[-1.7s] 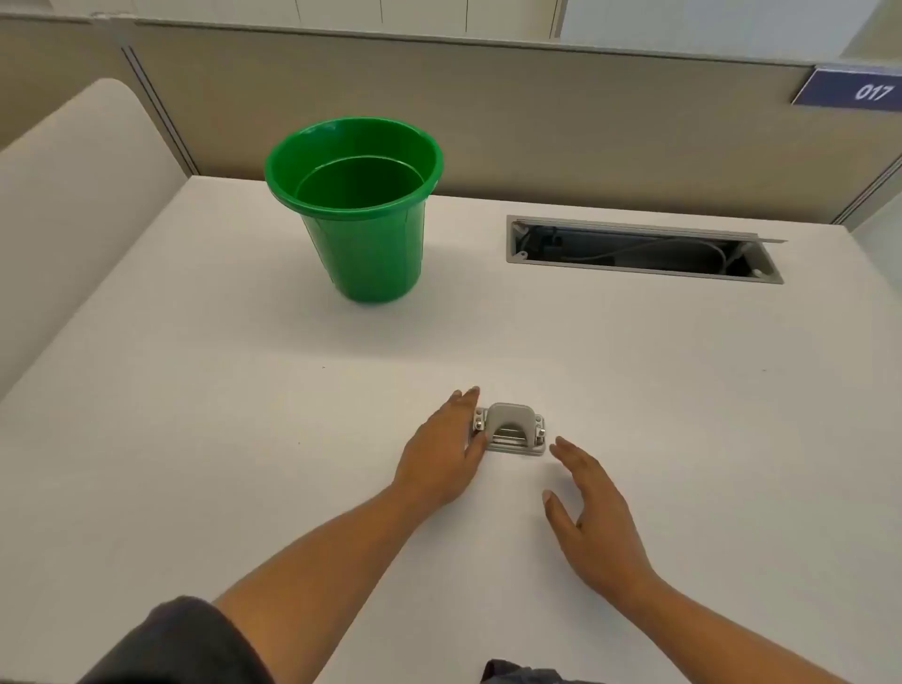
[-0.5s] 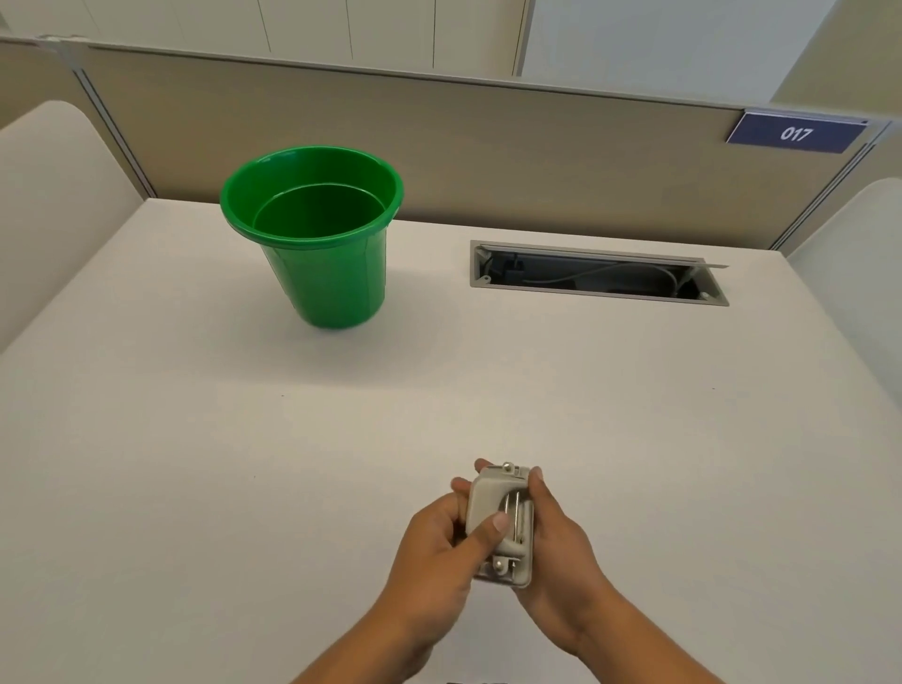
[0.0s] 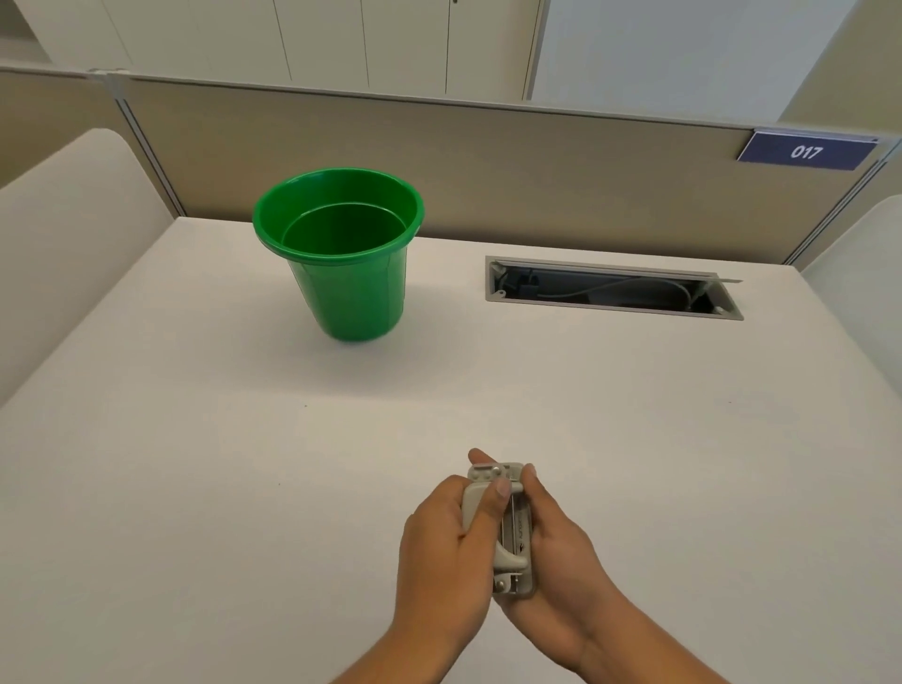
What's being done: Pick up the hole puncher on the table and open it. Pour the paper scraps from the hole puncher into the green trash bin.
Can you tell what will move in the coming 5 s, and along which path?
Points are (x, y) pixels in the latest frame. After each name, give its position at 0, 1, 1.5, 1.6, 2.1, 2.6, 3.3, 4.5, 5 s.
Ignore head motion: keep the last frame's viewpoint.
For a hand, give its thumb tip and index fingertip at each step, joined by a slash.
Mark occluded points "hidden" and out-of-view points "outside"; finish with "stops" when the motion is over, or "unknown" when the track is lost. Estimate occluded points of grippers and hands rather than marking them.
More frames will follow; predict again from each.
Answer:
grey metal hole puncher: (502, 527) (477, 492) (476, 493) (474, 493) (479, 487) (485, 495) (483, 494) (425, 485) (414, 482)
clear plastic puncher tray: hidden hidden hidden hidden hidden hidden (523, 499) (504, 500) (499, 496)
left hand: (506, 473)/(505, 508) (474, 430)/(473, 476) (471, 429)/(473, 469) (469, 431)/(473, 471) (471, 426)/(476, 468) (476, 430)/(482, 481) (470, 434)/(484, 474) (395, 430)/(451, 434) (392, 435)/(441, 448)
right hand: (524, 466)/(472, 458) (497, 535)/(446, 483) (487, 562)/(434, 485) (481, 559)/(433, 485) (465, 553)/(443, 478) (510, 449)/(443, 458) (527, 436)/(467, 444) (525, 438)/(467, 431) (516, 436)/(459, 428)

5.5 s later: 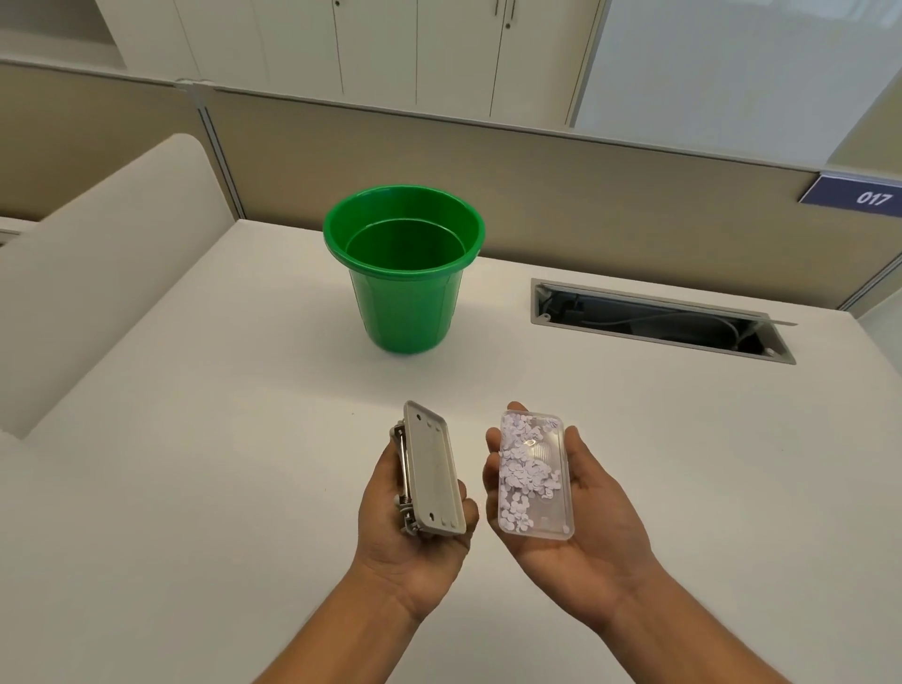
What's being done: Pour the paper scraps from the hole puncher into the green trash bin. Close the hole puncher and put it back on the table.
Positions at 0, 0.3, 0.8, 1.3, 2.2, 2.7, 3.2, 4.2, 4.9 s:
grey metal hole puncher: (428, 470) (378, 346) (354, 290) (340, 297) (351, 309) (347, 306) (349, 310) (416, 358) (525, 517)
clear plastic puncher tray: (536, 475) (513, 341) (464, 203) (441, 211) (404, 224) (412, 219) (409, 215) (487, 329) (552, 531)
white paper scraps: (527, 472) (506, 340) (460, 203) (382, 259) hidden hidden hidden hidden hidden
left hand: (405, 428)/(435, 451) (355, 316)/(384, 325) (334, 267)/(357, 269) (317, 274)/(342, 276) (326, 285)/(352, 286) (323, 285)/(346, 288) (324, 288)/(348, 285) (378, 317)/(417, 322) (486, 449)/(532, 475)
right hand: (556, 422)/(499, 407) (538, 295)/(485, 285) (483, 170)/(441, 172) (378, 201)/(385, 216) (388, 228)/(388, 218) (389, 186)/(377, 201) (388, 186)/(385, 206) (516, 287)/(469, 287) (559, 482)/(506, 487)

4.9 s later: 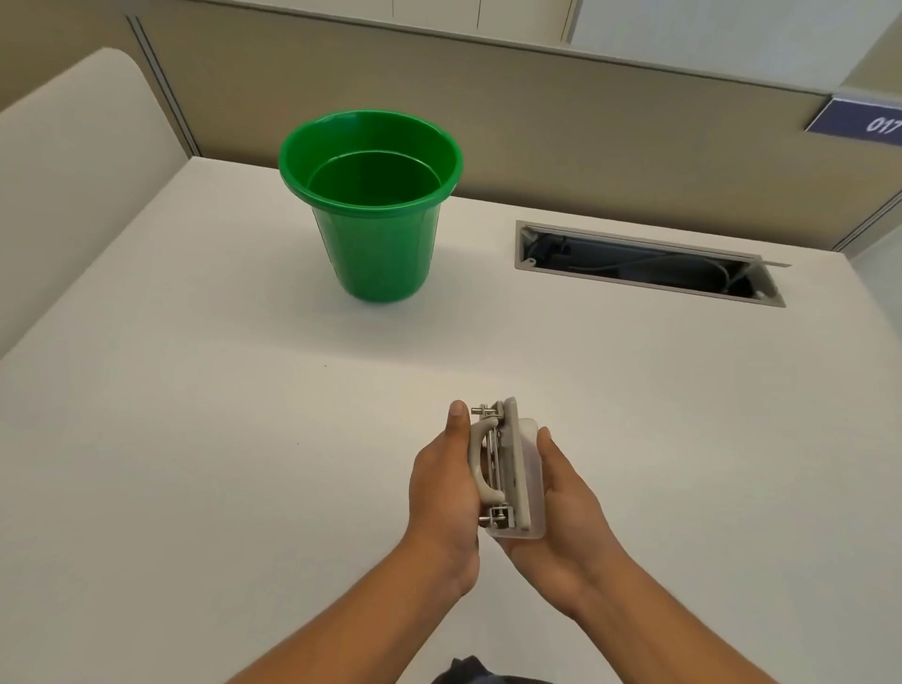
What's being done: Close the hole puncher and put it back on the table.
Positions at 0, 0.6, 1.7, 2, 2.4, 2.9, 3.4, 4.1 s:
grey metal hole puncher: (502, 467) (529, 479) (509, 485) (513, 491) (531, 464) (528, 452) (530, 464) (539, 472)
left hand: (461, 398)/(510, 424) (524, 416)/(526, 468) (513, 428)/(500, 476) (517, 431)/(502, 486) (485, 409)/(487, 448) (479, 444)/(505, 460) (479, 446)/(510, 451) (481, 453)/(516, 449)
right hand: (539, 431)/(484, 437) (557, 427)/(507, 428) (524, 438)/(484, 449) (521, 450)/(504, 468) (553, 449)/(535, 469) (547, 458)/(549, 452) (563, 493)/(545, 453) (601, 454)/(565, 445)

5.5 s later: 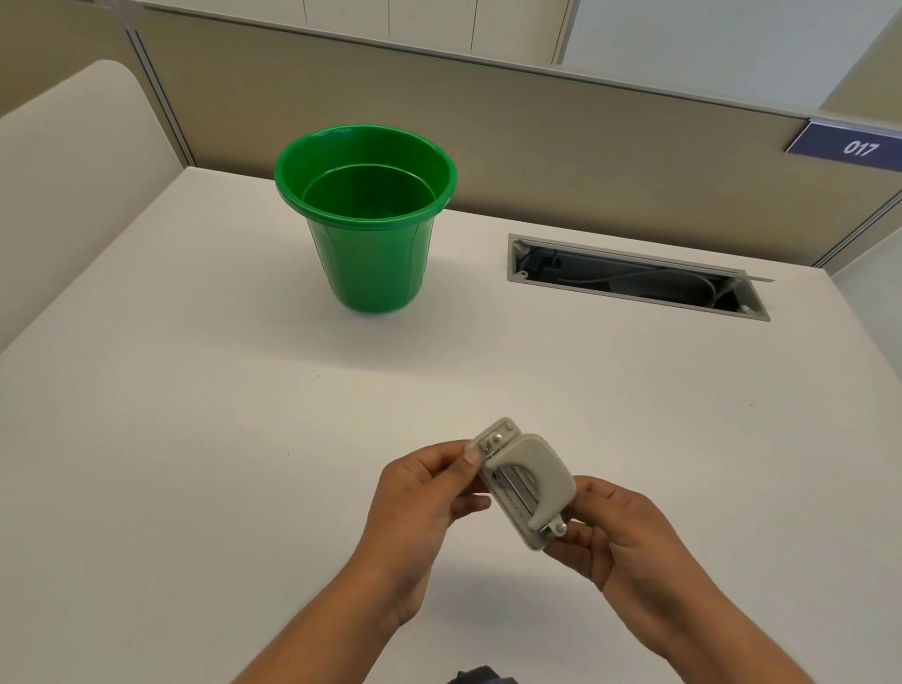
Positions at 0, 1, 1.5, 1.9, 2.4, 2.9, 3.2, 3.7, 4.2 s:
grey metal hole puncher: (523, 482) (521, 559) (504, 473) (487, 459) stops
left hand: (473, 445)/(500, 453) (509, 510)/(521, 503) (481, 479)/(472, 470) (463, 468)/(461, 469) (464, 469)/(467, 460) (467, 471)/(463, 465) (468, 471)/(461, 466) stops
right hand: (549, 504)/(533, 504) (536, 495)/(515, 491) (526, 481)/(512, 456) (506, 465)/(501, 441) (513, 463)/(518, 458) (513, 453)/(507, 447) (514, 453)/(503, 443) (514, 452)/(491, 434) (514, 450)/(493, 428)

